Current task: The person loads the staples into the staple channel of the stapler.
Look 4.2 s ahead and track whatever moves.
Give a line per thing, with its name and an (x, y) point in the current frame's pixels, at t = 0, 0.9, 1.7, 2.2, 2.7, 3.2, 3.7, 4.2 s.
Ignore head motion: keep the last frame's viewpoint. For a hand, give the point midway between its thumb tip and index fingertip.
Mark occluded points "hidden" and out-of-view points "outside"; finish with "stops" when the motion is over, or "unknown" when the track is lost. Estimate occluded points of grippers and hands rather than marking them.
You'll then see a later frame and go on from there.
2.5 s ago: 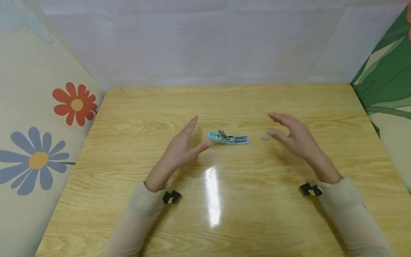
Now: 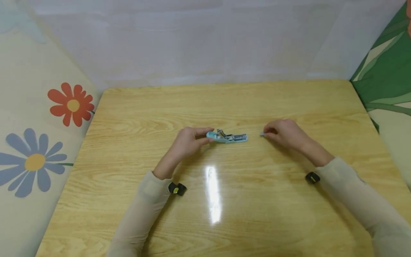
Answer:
small strip of staples: (263, 135) (256, 124) (247, 125) (243, 129) (242, 137) stops
right hand: (250, 134) (244, 124) (233, 124) (230, 129) (228, 137) (229, 137) (228, 137) (232, 136)

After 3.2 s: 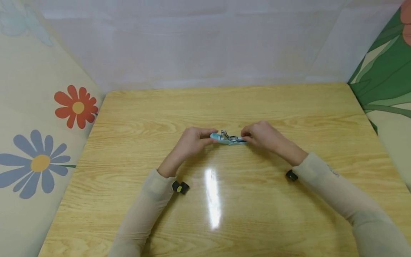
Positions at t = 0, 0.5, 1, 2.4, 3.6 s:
light blue stapler: (230, 139) (230, 139) (230, 138) (242, 135) (246, 137)
left hand: (205, 136) (205, 136) (205, 136) (230, 130) (236, 137)

